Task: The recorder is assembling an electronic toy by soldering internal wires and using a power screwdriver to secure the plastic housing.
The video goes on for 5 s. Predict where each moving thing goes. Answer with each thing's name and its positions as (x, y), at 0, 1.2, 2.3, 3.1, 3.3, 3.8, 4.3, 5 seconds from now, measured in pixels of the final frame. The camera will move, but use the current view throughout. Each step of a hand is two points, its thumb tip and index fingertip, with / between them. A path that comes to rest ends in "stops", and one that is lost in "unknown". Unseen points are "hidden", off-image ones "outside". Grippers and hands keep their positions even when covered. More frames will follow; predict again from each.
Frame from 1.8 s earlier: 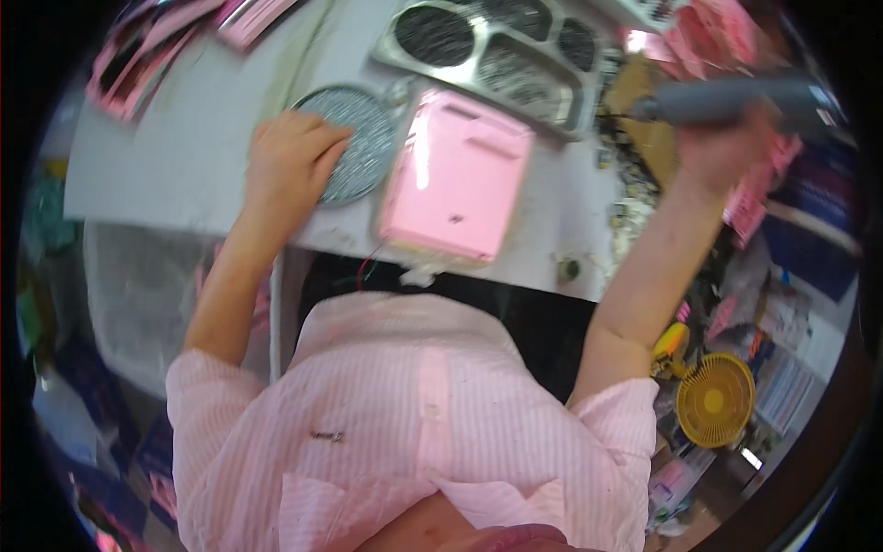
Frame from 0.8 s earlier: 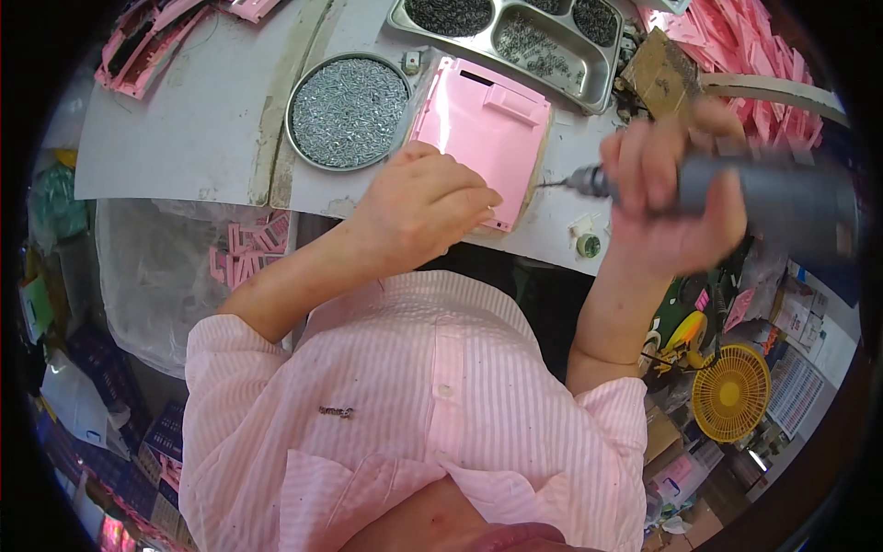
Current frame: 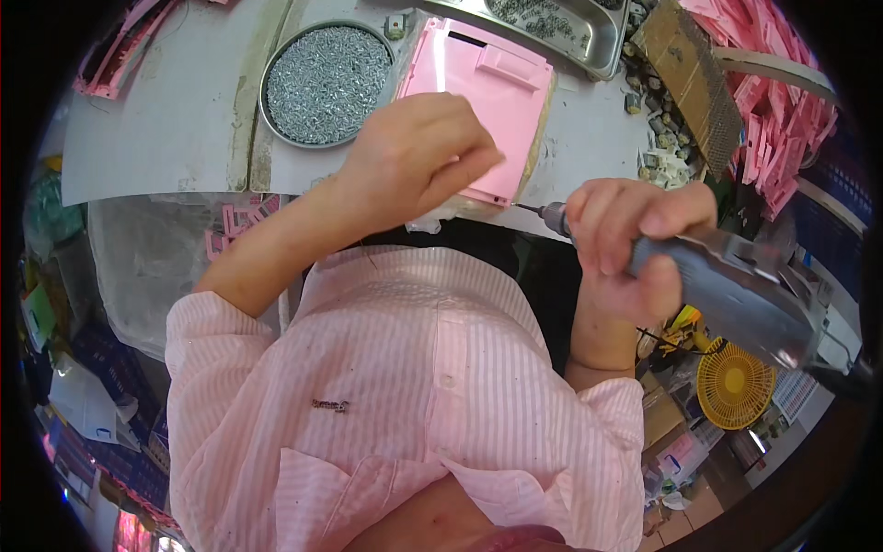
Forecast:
gray electric screwdriver: (697, 276) (714, 203) (707, 189) (720, 52) (707, 76) (655, 62) (622, 14) outside
left hand: (499, 167)/(475, 159) (392, 76)/(385, 62) (482, 163)/(495, 148) (375, 68)/(366, 60) (428, 108)/(430, 90) (434, 134)/(437, 110) (397, 96)/(383, 83) (411, 131)/(394, 109)
right hand: (666, 274)/(655, 213) (696, 187)/(685, 149) (731, 234)/(697, 153) (684, 26)/(677, 9) (786, 114)/(716, 24) (757, 157)/(648, 39) (737, 45)/outside outside

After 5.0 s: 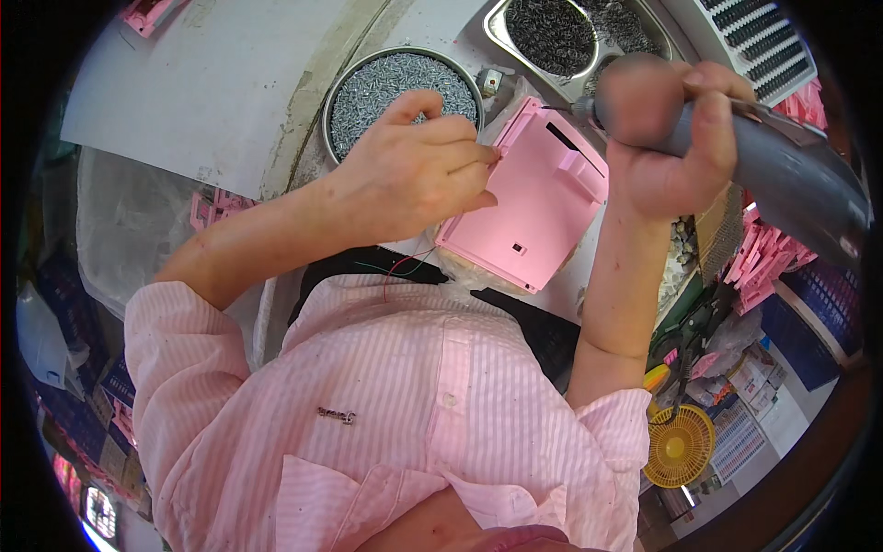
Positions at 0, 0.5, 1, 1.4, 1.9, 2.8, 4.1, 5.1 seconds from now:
gray electric screwdriver: (738, 152) (706, 112) (736, 143) (715, 261) (713, 285) (685, 167) (590, 419) (763, 424)
pink toy housing with closed back cover: (526, 196) (526, 196) (526, 196) (526, 196) (526, 196) (526, 196) (526, 196) (234, 245)
left hand: (470, 201)/(464, 178) (482, 185)/(471, 164) (480, 161)/(487, 149) (491, 169)/(497, 161) (490, 182)/(487, 169) (439, 135)/(430, 124) (387, 156)/(420, 98) (222, 256)/(219, 254)
right hand: (722, 110)/(692, 74) (646, 78)/(630, 65) (708, 107)/(696, 70) (731, 303)/(702, 209) (730, 314)/(698, 224) (597, 137)/(607, 109) (470, 342)/(503, 298) (745, 458)/(755, 385)

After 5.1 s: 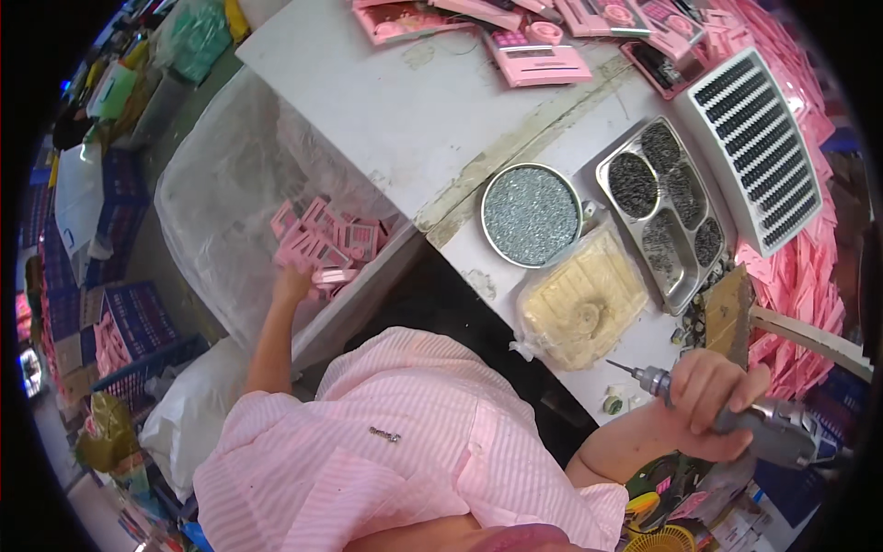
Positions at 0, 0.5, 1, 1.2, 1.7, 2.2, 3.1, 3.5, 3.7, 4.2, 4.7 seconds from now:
gray electric screwdriver: (752, 421) (761, 366) (826, 301) stops
open pink toy housing with circuit board and wires: hidden outside (644, 291) (622, 329) (593, 314) (595, 301) stops
left hand: (304, 256)/(301, 253) outside (569, 223)/(591, 241) (559, 248)/(576, 251) (658, 269)/(660, 244) (551, 318)/(563, 305) (578, 338)/(584, 333) (578, 335)/(583, 332) (592, 309)/(588, 309) (526, 361)/(556, 366) (522, 360)/(551, 361)
right hand: (742, 449)/(742, 402) (729, 369)/(781, 353) (676, 348)/(661, 275) (678, 419)/(674, 322) (628, 332)/(655, 291) (601, 330)/(616, 320) (655, 339)/(649, 333) (646, 276)/(651, 280) (659, 294)/(655, 298) (550, 430)/(562, 414) (549, 364)/(562, 341)

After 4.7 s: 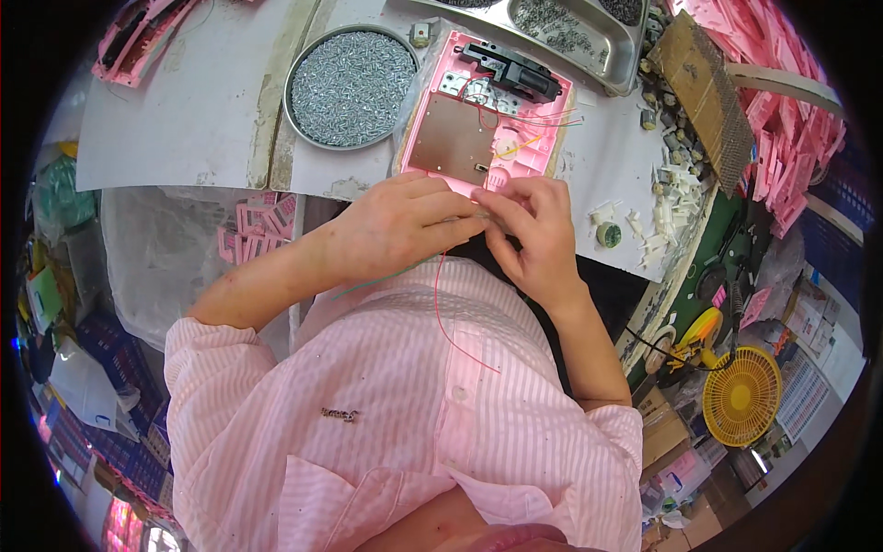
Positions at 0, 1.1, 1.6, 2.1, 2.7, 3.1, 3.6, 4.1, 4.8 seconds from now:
left hand: (446, 243)/(478, 225) (399, 195)/(387, 194) (401, 215)/(403, 198) (412, 213)/(416, 198) (411, 205)/(412, 192) (409, 204)/(412, 192) (411, 202)/(414, 188) (508, 62)/(505, 51) (584, 14)/(589, 10)
right hand: (490, 226)/(484, 193) (415, 200)/(422, 182) (417, 197)/(431, 193) (706, 35)/(713, 43) outside (520, 195)/(524, 183) (505, 207)/(519, 196) (599, 183)/(600, 160) (645, 153)/(642, 146)

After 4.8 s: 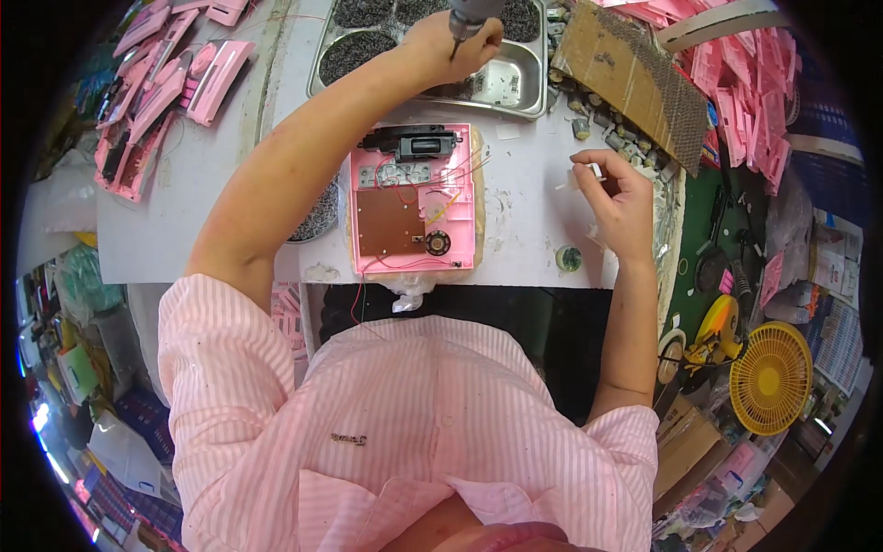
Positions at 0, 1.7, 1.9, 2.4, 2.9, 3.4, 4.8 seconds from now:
white plastic latch: (596, 171) (610, 182) (629, 197) (665, 214) (621, 250) (516, 274) (452, 212)
small metal spring: hidden (590, 172) (608, 185) (646, 199) (561, 232) (460, 272) (426, 215)
left hand: (486, 48)/(492, 42) (597, 154)/(573, 178) (604, 146)/(576, 168) (604, 159)/(625, 139) (496, 236)/(502, 223) (444, 276)/(454, 265) (426, 245)/(426, 235)
right hand: (579, 166)/(576, 160) (589, 181)/(588, 179) (600, 196)/(608, 184) (633, 203)/(636, 195) (622, 228)/(607, 214) (516, 257)/(516, 253) (470, 222)/(465, 202)

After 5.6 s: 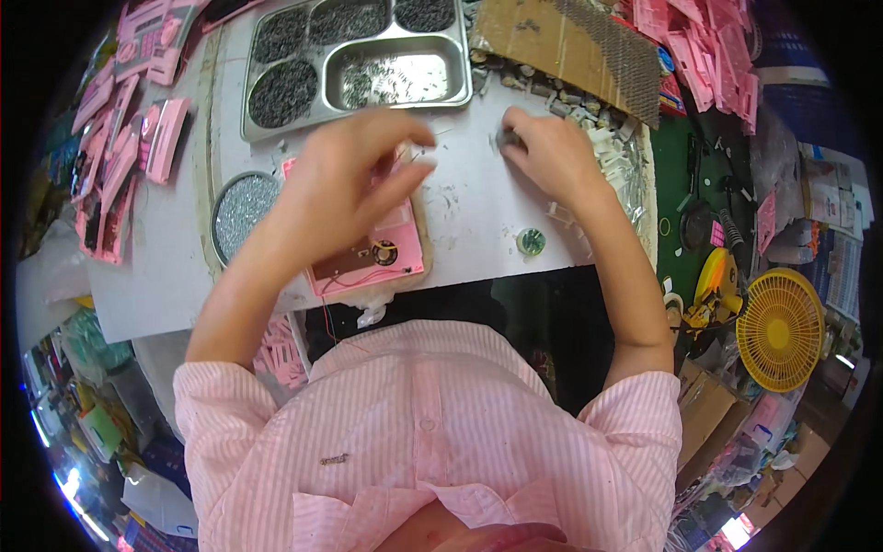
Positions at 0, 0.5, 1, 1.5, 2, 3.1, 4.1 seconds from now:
small silver motor: (506, 139) (497, 142) (483, 141) (491, 168) (541, 237) (404, 279) (407, 289)
left hand: (423, 165)/(424, 140) (582, 66)/(585, 59) (575, 51)/(569, 45) (371, 265)/(380, 251) (395, 309)/(404, 302) (414, 299)/(400, 263) (389, 275)/(377, 252)
right hand: (510, 138)/(516, 129) (499, 161)/(494, 126) (494, 153)/(487, 127) (507, 173)/(496, 148) (556, 250)/(546, 223) (437, 293)/(429, 242) (434, 289)/(435, 264)

